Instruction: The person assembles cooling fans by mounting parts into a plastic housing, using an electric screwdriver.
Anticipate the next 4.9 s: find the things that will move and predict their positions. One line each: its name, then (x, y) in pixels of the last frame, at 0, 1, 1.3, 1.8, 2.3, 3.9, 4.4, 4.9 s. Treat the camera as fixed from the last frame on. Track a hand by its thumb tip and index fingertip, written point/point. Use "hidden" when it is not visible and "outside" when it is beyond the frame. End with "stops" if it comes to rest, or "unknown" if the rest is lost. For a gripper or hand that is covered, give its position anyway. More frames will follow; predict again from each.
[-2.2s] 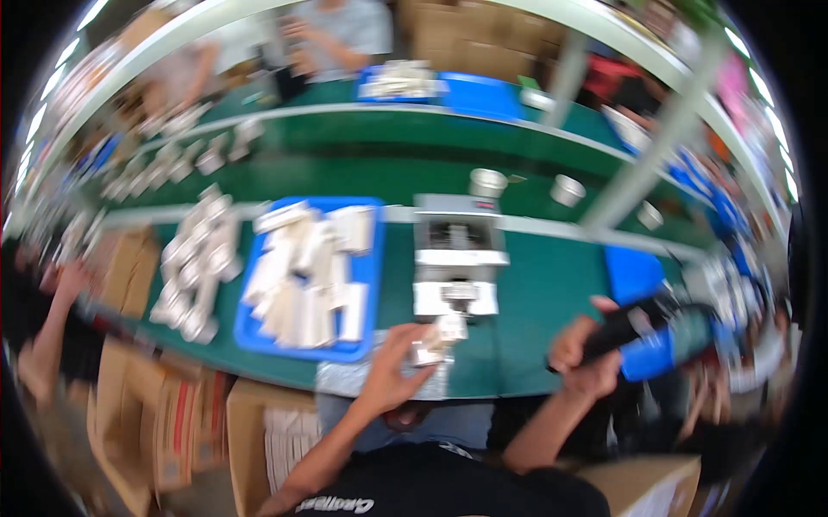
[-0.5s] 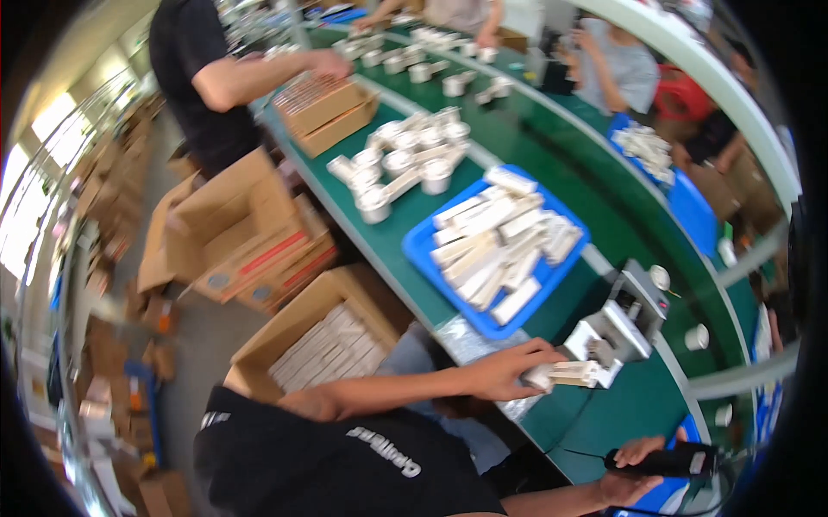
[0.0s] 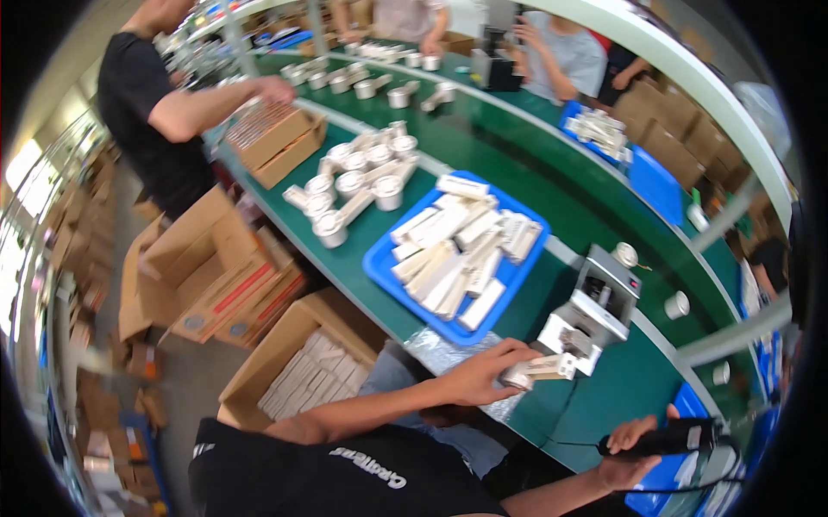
black electric screwdriver: (662, 439) (663, 429) (661, 431) (699, 401) (637, 342) (616, 362) (652, 347) (655, 367)
right hand: (658, 462)/(675, 403) (662, 461)/(637, 433) (661, 458)/(651, 416) (704, 430)/(714, 351) (696, 314)/(686, 285) (642, 352)/(656, 313) (709, 328)/(696, 304) (711, 362)/(707, 312)

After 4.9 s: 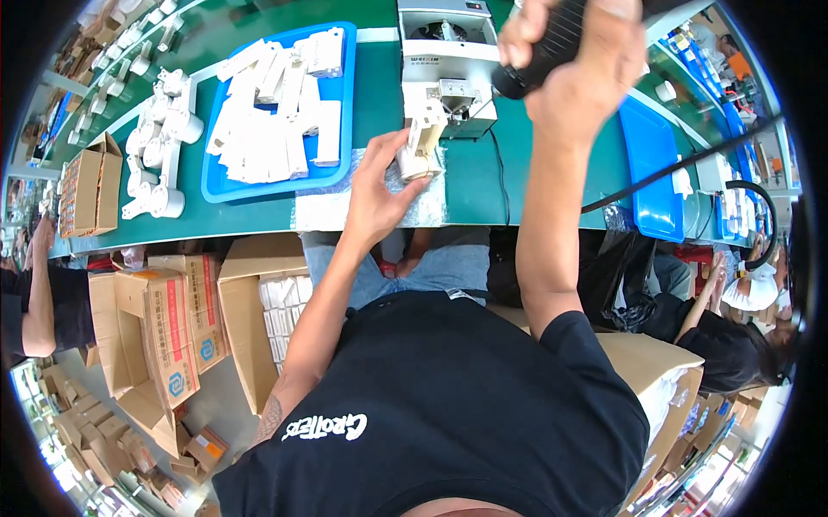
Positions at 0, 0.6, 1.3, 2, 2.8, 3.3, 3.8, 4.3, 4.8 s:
white handheld fan assembly: (422, 142) (421, 143) (424, 140) (236, 121) (218, 14) stops
black electric screwdriver: (556, 39) (555, 37) (552, 27) (631, 115) (615, 78) (604, 56) (615, 76) (576, 25) (576, 25)
round white fan head with wire: outside outside outside outside outside outside outside (224, 186) (367, 293)
left hand: (424, 182)/(410, 132) (425, 182)/(412, 131) (425, 181)/(412, 131) (297, 169)/(289, 104) (236, 20)/(219, 26) outside outside (248, 239)/(290, 163) (363, 329)/(393, 286)
right hand: outside (552, 18)/outside (527, 32)/outside (628, 129)/(616, 93) (555, 130)/(552, 121) (535, 118)/(531, 118) (542, 121)/(537, 117) (448, 242)/(448, 257) (500, 274)/(499, 287)

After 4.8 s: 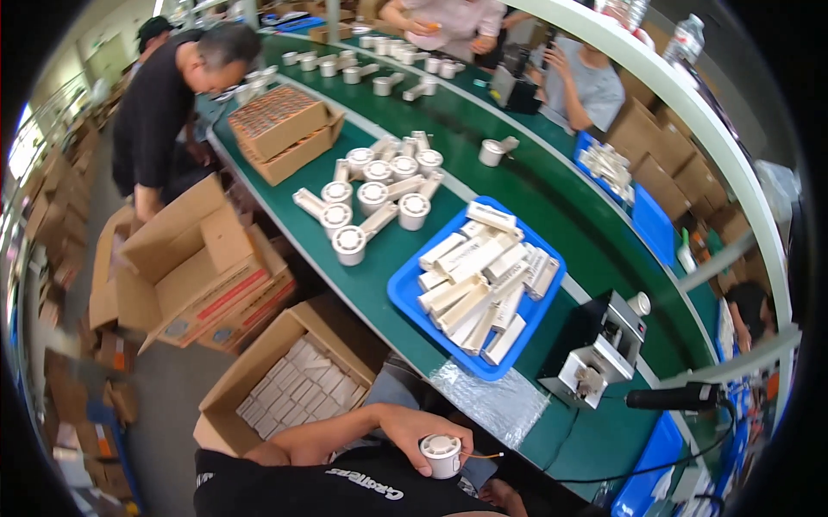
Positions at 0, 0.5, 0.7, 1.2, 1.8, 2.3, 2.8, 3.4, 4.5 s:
round white fan head with wire: (441, 455) (420, 430) (411, 433) (403, 437) (404, 429) (441, 428) (512, 398) (511, 404) (512, 430)
left hand: (424, 477)/(461, 462) (409, 452)/(443, 434) (398, 456)/(434, 438) (395, 461)/(427, 438) (398, 455)/(426, 427) (432, 436)/(452, 433) (505, 422)/(520, 415) (502, 427)/(517, 421) (494, 452)/(508, 448)
right hand: (480, 482)/(471, 491) (469, 471)/(459, 470) (471, 467)/(459, 465) (470, 490)/(473, 482) (483, 466)/(482, 462) (490, 440)/(488, 438) (480, 469)/(484, 469) (541, 473)/(533, 459) (554, 420)/(557, 409)

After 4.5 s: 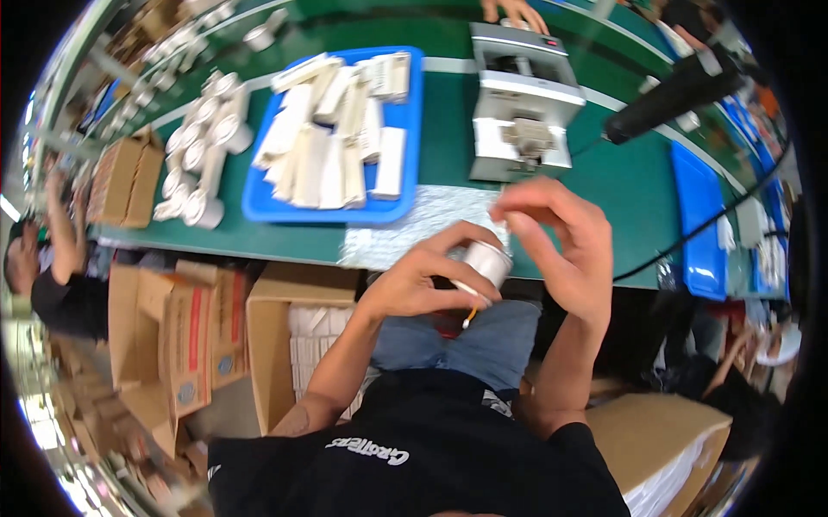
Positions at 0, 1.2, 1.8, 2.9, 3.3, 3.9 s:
round white fan head with wire: (483, 268) hidden (496, 242) (490, 241) stops
white plastic fan handle housing: hidden (525, 235) (577, 195) (531, 204) (513, 230) (510, 215)
left hand: (476, 309)/(489, 295) (473, 274)/(480, 248) (501, 217)/(500, 209) (492, 267)/(496, 207) (488, 267)/(488, 200) (494, 266)/(492, 206)
right hand: (508, 226)/(499, 209) (529, 242)/(530, 178) (583, 205)/(623, 158) (526, 221)/(545, 161) (514, 242)/(523, 193) (507, 232)/(513, 184)

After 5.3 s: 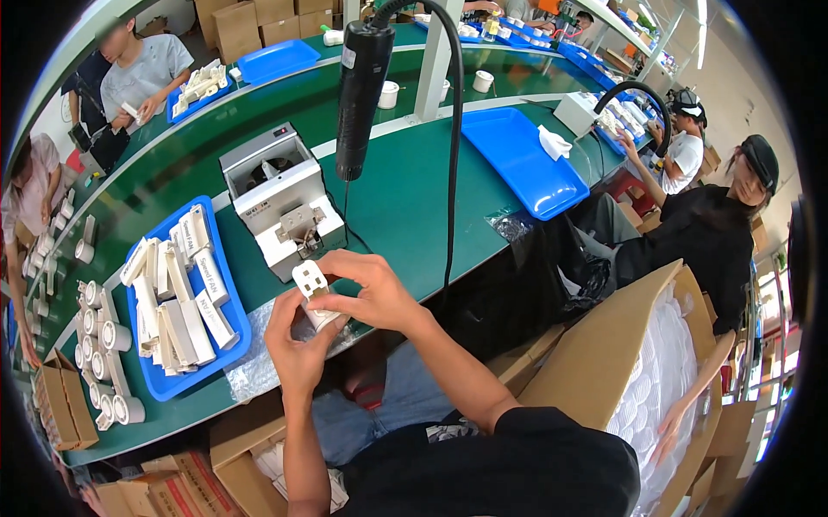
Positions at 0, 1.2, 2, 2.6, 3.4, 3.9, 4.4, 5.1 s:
black electric screwdriver: (360, 98) (360, 98) (352, 135) (331, 168) (292, 203) (289, 169) (328, 170) (273, 218)
round white fan head with wire: (323, 314) (313, 316) (308, 298) stops
white plastic fan handle housing: (312, 283) (309, 282) (298, 268) (297, 258) stops
left hand: (340, 322)/(316, 293) (331, 320)/(299, 290) (326, 309)/(290, 277) (325, 306)/(286, 274) stops
right hand: (315, 306)/(312, 276) (341, 171)/(376, 119) (393, 50)/(329, 57) (326, 66)/(282, 99) (261, 145)/(249, 117) (287, 34)/(256, 45) (298, 67)/(272, 79) (232, 153)/(217, 123)

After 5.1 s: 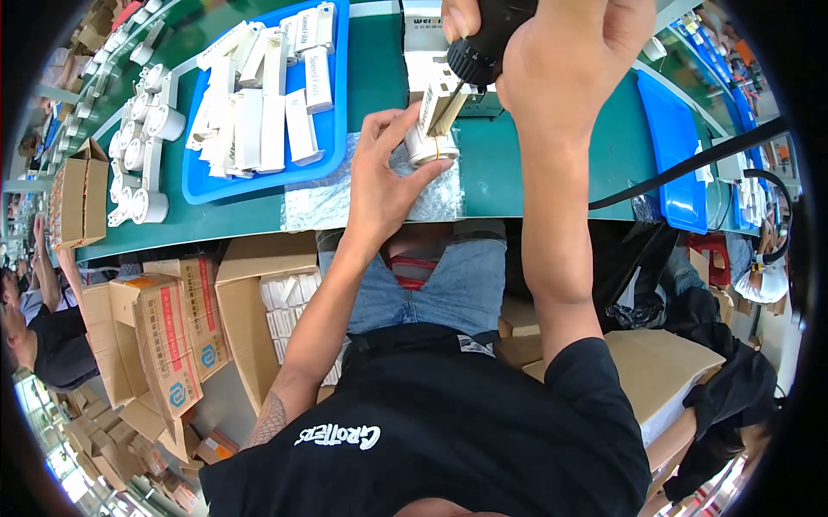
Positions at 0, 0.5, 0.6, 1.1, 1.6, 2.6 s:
black electric screwdriver: (494, 32) outside outside (549, 36) (502, 31) (680, 83)
round white fan head with wire: (431, 146) (426, 146) (432, 145) (430, 144) (435, 145) outside
white plastic fan handle housing: (440, 101) (432, 101) (439, 100) (441, 99) (445, 100) outside
left hand: (444, 167)/(423, 108) (443, 165)/(422, 107) (444, 166)/(422, 108) (446, 164)/(421, 107) (450, 166)/(426, 107) outside

